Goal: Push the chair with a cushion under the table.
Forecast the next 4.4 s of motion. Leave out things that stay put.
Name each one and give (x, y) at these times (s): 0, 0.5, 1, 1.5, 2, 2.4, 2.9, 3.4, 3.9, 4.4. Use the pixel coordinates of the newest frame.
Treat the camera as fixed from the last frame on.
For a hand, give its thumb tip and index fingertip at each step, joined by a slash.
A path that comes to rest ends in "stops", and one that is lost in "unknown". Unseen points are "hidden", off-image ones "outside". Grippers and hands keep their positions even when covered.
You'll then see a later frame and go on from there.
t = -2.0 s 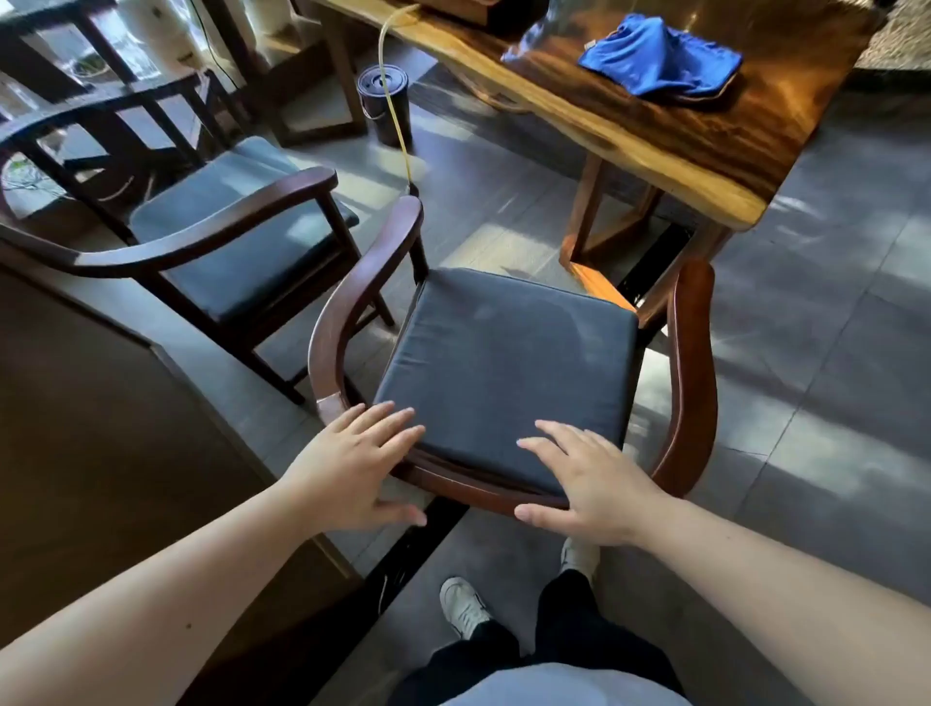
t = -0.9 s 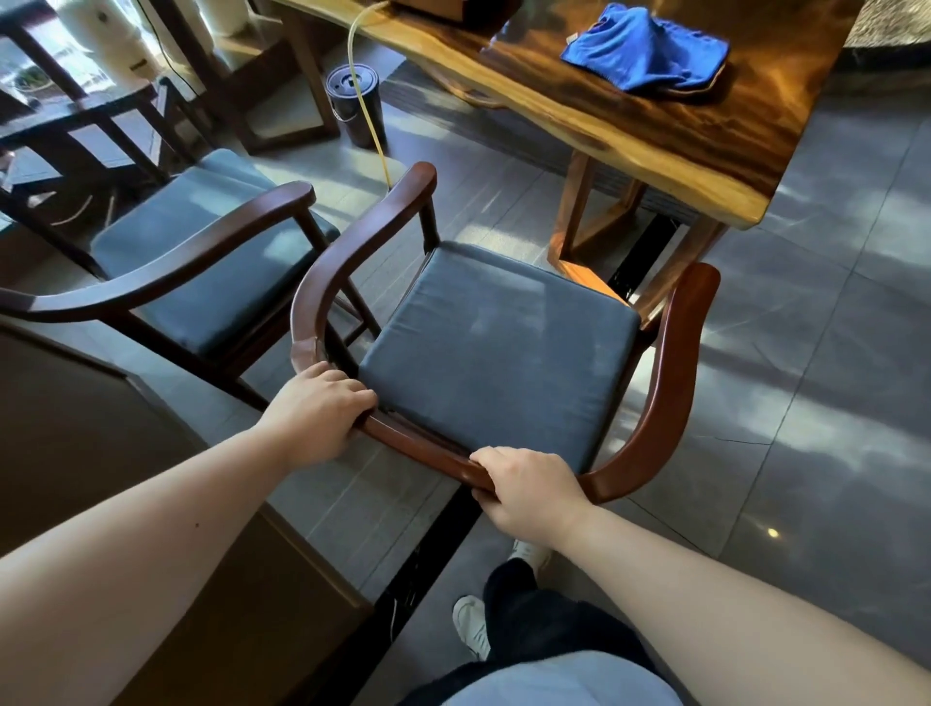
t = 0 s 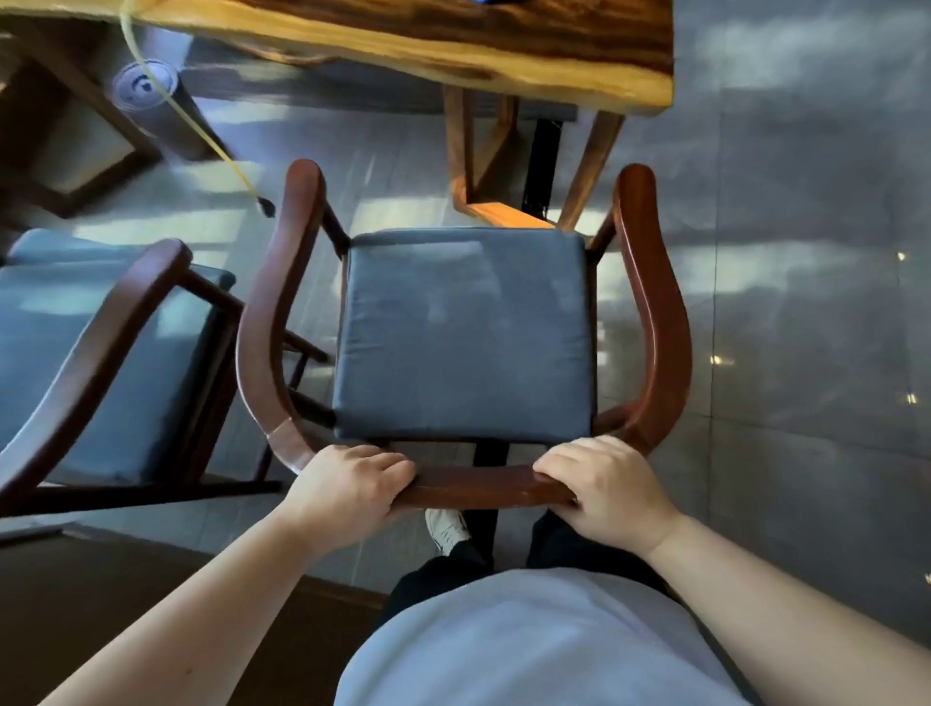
wooden armchair with blue cushion: (467, 332) (443, 300) (448, 279) (453, 251) (448, 244) (466, 236) (476, 229) (478, 234) (155, 253) (155, 253)
left hand: (417, 495)/(405, 477) (350, 435)/(339, 409) (390, 406)/(361, 390) (370, 362)/(350, 345) (410, 374)/(406, 343) (433, 364)/(423, 365) (482, 349)/(463, 347) (482, 363)/(465, 352) (387, 363)/(360, 296) (145, 441)/(96, 386)
right hand: (553, 496)/(544, 475) (483, 459)/(474, 429) (537, 411)/(508, 385) (510, 381)/(493, 361) (556, 389)/(539, 361) (590, 369)/(583, 349) (620, 339)/(612, 323) (622, 341)/(611, 323) (472, 360)/(420, 282) (234, 377)/(175, 323)

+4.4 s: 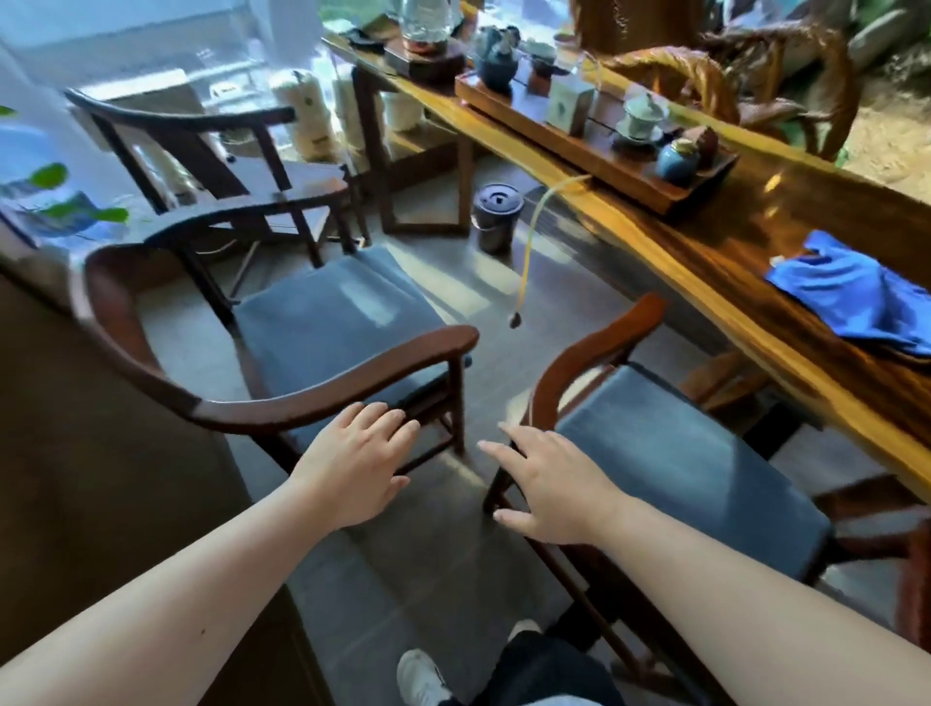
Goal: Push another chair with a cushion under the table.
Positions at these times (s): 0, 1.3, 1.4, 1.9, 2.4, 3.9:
wooden armchair with blue cushion: (342, 335) (349, 337) (348, 336) (387, 316) (417, 301) (369, 259)
left hand: (396, 496)/(401, 432) (286, 425)/(286, 404) (290, 421)/(290, 402) (333, 393)/(332, 378) (379, 371)/(374, 344) (211, 238)/(232, 233)
right hand: (490, 506)/(481, 431) (394, 379)/(391, 357) (397, 377)/(394, 356) (440, 362)/(436, 343) (462, 350)/(459, 330) (214, 269)/(248, 265)

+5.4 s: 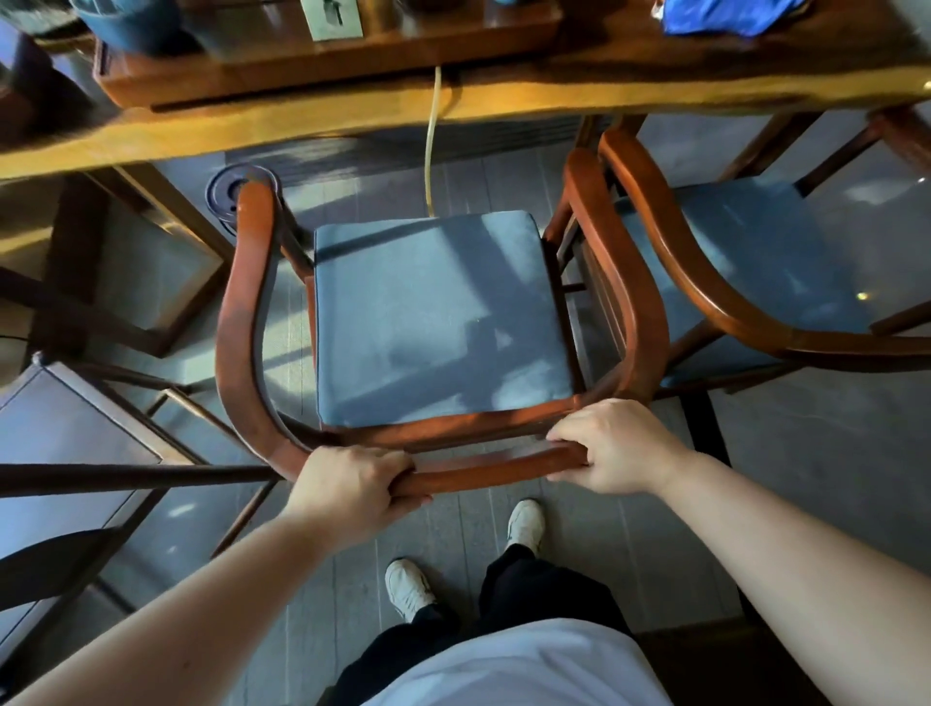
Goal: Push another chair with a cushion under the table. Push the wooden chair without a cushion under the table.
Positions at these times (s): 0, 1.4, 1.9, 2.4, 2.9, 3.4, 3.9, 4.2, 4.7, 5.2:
wooden armchair with blue cushion: (436, 317) (455, 297) (458, 301) (118, 343) stops
wooden chair without cushion: (58, 488) (58, 488) (58, 488) (58, 488) (58, 488) (58, 488) (38, 499) (35, 504) (57, 492) (104, 452)
left hand: (420, 497)/(397, 479) (442, 452)/(410, 439) (456, 460)/(429, 431) (251, 530)/(216, 460) outside outside outside outside outside outside
right hand: (546, 474)/(551, 450) (558, 427)/(562, 405) (569, 444)/(550, 382) (351, 496)/(302, 406) outside outside outside outside outside outside

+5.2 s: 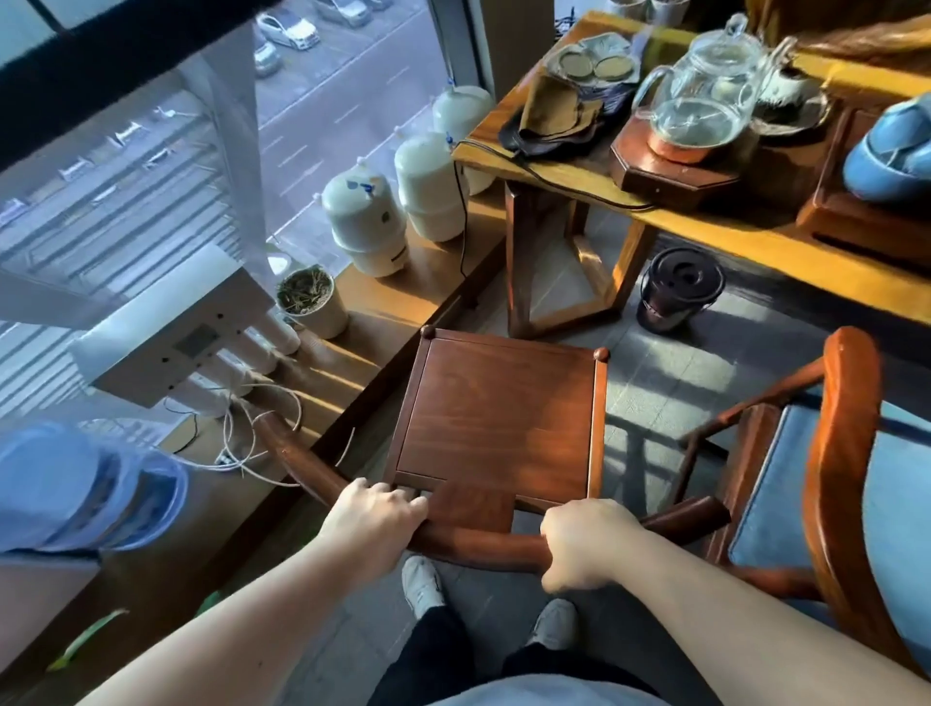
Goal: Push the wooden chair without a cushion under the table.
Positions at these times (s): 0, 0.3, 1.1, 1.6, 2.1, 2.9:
wooden chair without cushion: (502, 418) (499, 415) (551, 403) (575, 397) (592, 397) (600, 388)
left hand: (393, 541)/(409, 521) (398, 548)/(403, 513) (409, 425)/(423, 418) (461, 426)/(465, 417) (485, 415)/(498, 411) (512, 419)/(518, 411)
right hand: (548, 581)/(561, 552) (534, 577)/(535, 523) (501, 534)/(522, 518) (570, 528)/(589, 514) (599, 515)/(610, 499) (643, 510)/(648, 497)

